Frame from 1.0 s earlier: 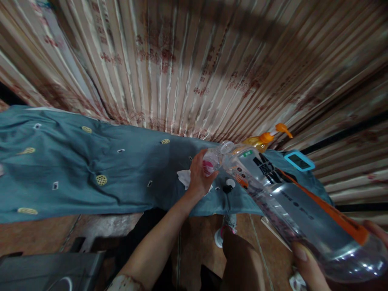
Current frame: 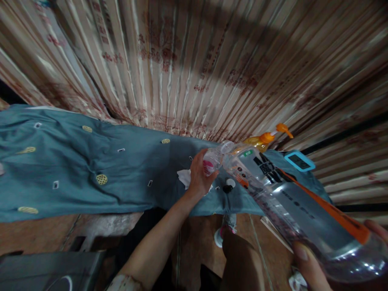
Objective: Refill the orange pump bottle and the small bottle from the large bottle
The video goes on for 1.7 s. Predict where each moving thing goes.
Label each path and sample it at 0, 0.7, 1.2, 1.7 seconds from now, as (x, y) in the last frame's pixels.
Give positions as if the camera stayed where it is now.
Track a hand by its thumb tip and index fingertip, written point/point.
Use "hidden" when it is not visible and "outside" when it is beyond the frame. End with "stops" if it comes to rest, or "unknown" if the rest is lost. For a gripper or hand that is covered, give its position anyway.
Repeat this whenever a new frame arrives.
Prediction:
right hand: (282, 237)/(279, 253) (272, 242)/(278, 254) unknown

